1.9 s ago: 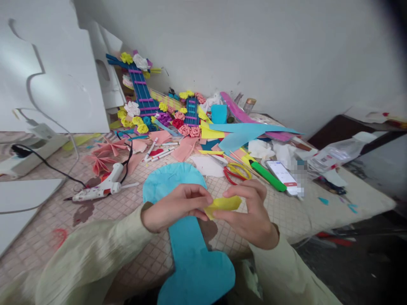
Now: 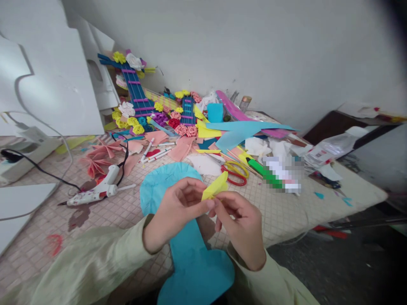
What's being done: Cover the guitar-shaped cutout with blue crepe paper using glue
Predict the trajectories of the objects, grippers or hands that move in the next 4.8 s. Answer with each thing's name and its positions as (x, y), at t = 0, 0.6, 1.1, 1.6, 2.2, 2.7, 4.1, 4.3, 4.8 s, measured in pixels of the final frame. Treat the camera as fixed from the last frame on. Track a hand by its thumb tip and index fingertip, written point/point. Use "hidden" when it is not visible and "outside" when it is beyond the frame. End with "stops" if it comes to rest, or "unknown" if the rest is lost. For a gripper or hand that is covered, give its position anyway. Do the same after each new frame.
small yellow paper piece: (216, 186) (219, 189) (220, 193) (219, 197) (220, 201) (219, 203) (217, 203) (215, 199) (215, 197)
left hand: (213, 201)/(204, 191) (210, 197)/(202, 187) (213, 202)/(208, 189) (213, 203)/(209, 192) (214, 208)/(210, 195) (215, 204)/(209, 201) (214, 199)/(211, 199) (213, 197)/(211, 197) (215, 200)/(215, 198)
right hand: (213, 204)/(213, 202) (230, 201)/(222, 199) (219, 204)/(215, 205) (218, 202)/(218, 199) (217, 207)/(217, 187) (222, 201)/(222, 202) (217, 208)/(214, 198) (219, 204)/(217, 200) (220, 204)/(219, 203)

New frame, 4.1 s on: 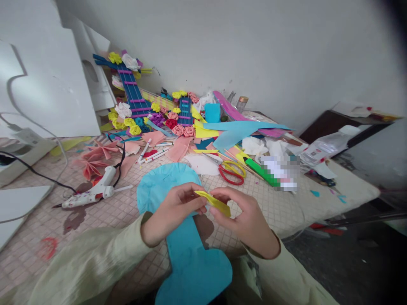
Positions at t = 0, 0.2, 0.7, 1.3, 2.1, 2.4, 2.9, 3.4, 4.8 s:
small yellow paper piece: (214, 202) (212, 198) (212, 196) (209, 194) (216, 199) (218, 198) (221, 207) (213, 216) hidden
left hand: (211, 199)/(208, 199) (210, 197)/(208, 196) (212, 199)/(212, 198) (206, 194)/(209, 195) (208, 196)/(211, 198) (208, 197)/(210, 198) (216, 208)/(213, 219) (211, 216)/(209, 222) unknown
right hand: (214, 208)/(211, 197) (216, 204)/(214, 200) (217, 203)/(217, 202) (223, 198)/(218, 199) (225, 200)/(222, 201) (229, 200)/(225, 201) (232, 208)/(227, 210) (220, 216)/(216, 218) (265, 166)/(259, 171)

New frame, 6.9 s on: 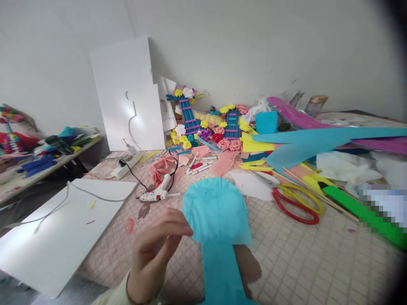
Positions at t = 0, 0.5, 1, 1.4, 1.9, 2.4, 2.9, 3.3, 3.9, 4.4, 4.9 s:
left hand: (179, 235)/(194, 239) (234, 204)/(239, 197) (231, 203)/(234, 192) (227, 205)/(230, 194) (229, 216)/(235, 204) (231, 216)/(234, 199) (229, 214)/(234, 201) (229, 214)/(233, 201) (226, 210)/(230, 199) (226, 211)/(230, 200) (219, 203)/(222, 198)

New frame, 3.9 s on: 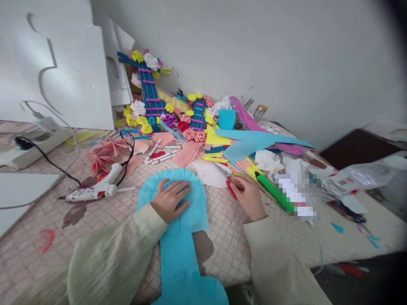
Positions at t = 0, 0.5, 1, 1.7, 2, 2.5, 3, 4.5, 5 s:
white hot glue gun: (97, 189) (97, 189) (97, 189) (97, 189) (97, 189) (97, 189) (73, 171) (266, 192) (241, 173)
left hand: (188, 201)/(192, 190) (187, 202)/(192, 191) (181, 194)/(184, 189) (99, 220)/(102, 217) (92, 234)/(97, 225) (94, 236)/(107, 227) (95, 235)/(107, 227) (92, 249)/(105, 246) (182, 181)/(177, 182)
right hand: (231, 182)/(228, 180) (205, 198)/(199, 189) (218, 195)/(212, 190) (219, 198)/(217, 193) (189, 177)/(184, 174) (106, 182)/(94, 188) (96, 169)/(73, 164) (265, 193)/(248, 192) (236, 176)/(232, 173)

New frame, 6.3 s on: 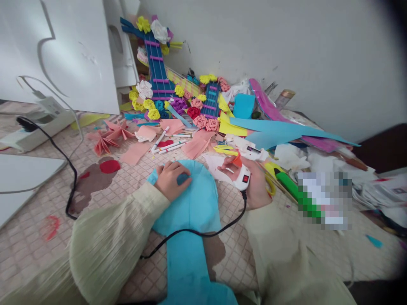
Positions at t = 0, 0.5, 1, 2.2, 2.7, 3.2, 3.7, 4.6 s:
white hot glue gun: (247, 154) (249, 156) (271, 170) (336, 295) outside outside (296, 254) (259, 233)
left hand: (190, 179)/(189, 177) (193, 179)/(194, 172) (184, 190)/(198, 185) (203, 265)/(212, 249) (199, 266)/(198, 259) (210, 220)/(209, 214) (198, 203)/(197, 198) (194, 204)/(188, 207)
right hand: (240, 158)/(234, 162) (245, 160)/(238, 164) (271, 178)/(256, 180) (326, 301)/(305, 291) outside outside/(276, 303) (281, 261)/(265, 252) (246, 245)/(236, 253)

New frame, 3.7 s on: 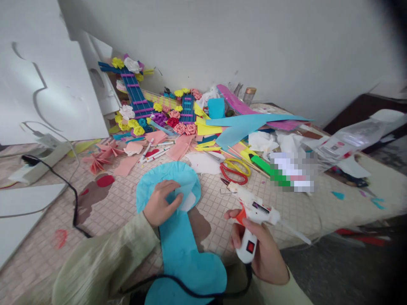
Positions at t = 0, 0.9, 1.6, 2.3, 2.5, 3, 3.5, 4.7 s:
white hot glue gun: (253, 210) (227, 203) (225, 198) (221, 185) (220, 184) (218, 183) (217, 184) (213, 195)
left hand: (182, 194)/(182, 190) (178, 194)/(174, 199) (176, 195)/(171, 201) (175, 196)/(171, 203) (175, 197)/(171, 203) (176, 197)/(171, 203) (176, 198)/(171, 204) (178, 200)/(173, 206)
right hand: (243, 217)/(234, 216) (218, 214)/(212, 222) (218, 207)/(213, 216) (215, 190)/(211, 200) (214, 188)/(210, 197) (211, 187)/(210, 198) (210, 189)/(210, 202) (207, 205)/(211, 222)

